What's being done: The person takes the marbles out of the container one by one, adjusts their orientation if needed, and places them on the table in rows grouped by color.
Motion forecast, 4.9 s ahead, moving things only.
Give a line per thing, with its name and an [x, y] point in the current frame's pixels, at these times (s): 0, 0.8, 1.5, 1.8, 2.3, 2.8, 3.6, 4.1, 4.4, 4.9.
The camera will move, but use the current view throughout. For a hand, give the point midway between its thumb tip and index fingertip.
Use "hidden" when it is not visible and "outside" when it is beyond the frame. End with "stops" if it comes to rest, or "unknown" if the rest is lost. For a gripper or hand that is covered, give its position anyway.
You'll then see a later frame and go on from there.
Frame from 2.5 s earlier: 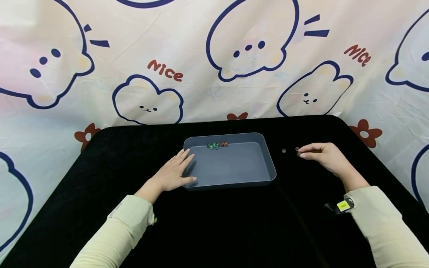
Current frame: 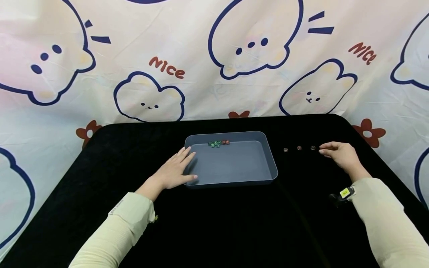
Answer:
right hand: [316, 149] [280, 154] [241, 140] [232, 137] [224, 139] [223, 143] [225, 145] [223, 141] [223, 141] [227, 143]

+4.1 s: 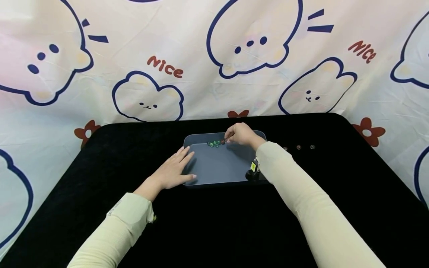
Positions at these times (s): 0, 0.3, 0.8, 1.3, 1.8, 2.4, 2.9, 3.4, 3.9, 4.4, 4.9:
bright red glass marble: [227, 140] [226, 140] [230, 142] [236, 146] [244, 149] [262, 152] [277, 154] [291, 156] [308, 156] [320, 155] [326, 152]
right hand: [222, 140] [222, 141] [226, 143] [231, 147] [240, 150] [257, 152] [274, 153] [288, 156] [304, 156] [315, 154] [320, 151]

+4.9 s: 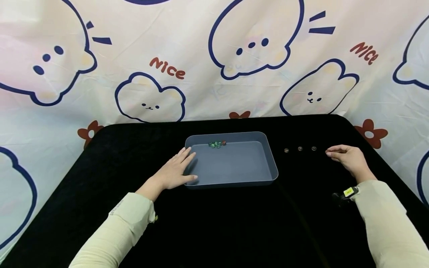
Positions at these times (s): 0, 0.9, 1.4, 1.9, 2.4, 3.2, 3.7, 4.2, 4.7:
right hand: [322, 153] [323, 148] [324, 148] [328, 151] [323, 156] [296, 158] [279, 156] [263, 144] [247, 140]

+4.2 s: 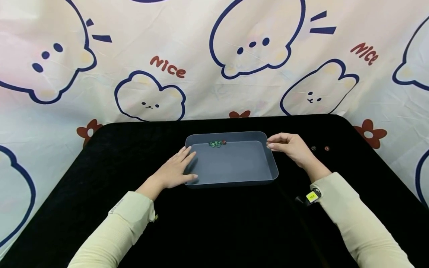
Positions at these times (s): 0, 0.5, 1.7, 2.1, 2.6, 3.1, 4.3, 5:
right hand: [263, 143] [248, 139] [224, 136] [221, 139] [218, 142] [219, 143] [222, 141] [224, 137]

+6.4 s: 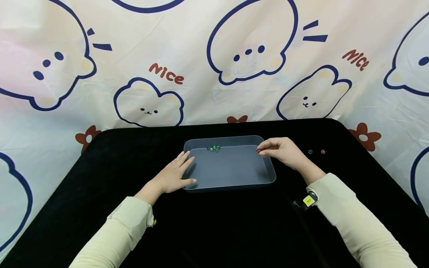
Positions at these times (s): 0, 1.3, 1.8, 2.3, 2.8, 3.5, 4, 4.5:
dark red glass marble: [258, 151] [303, 159] [319, 160] [330, 159] [337, 154] stops
right hand: [254, 151] [300, 160] [315, 162] [326, 161] [332, 155] stops

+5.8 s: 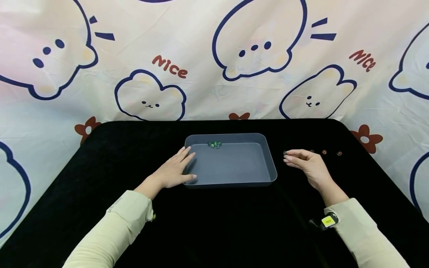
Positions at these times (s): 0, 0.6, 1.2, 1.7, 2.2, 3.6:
right hand: [282, 155] [255, 152] [239, 147] [230, 140] [221, 135] [214, 146]

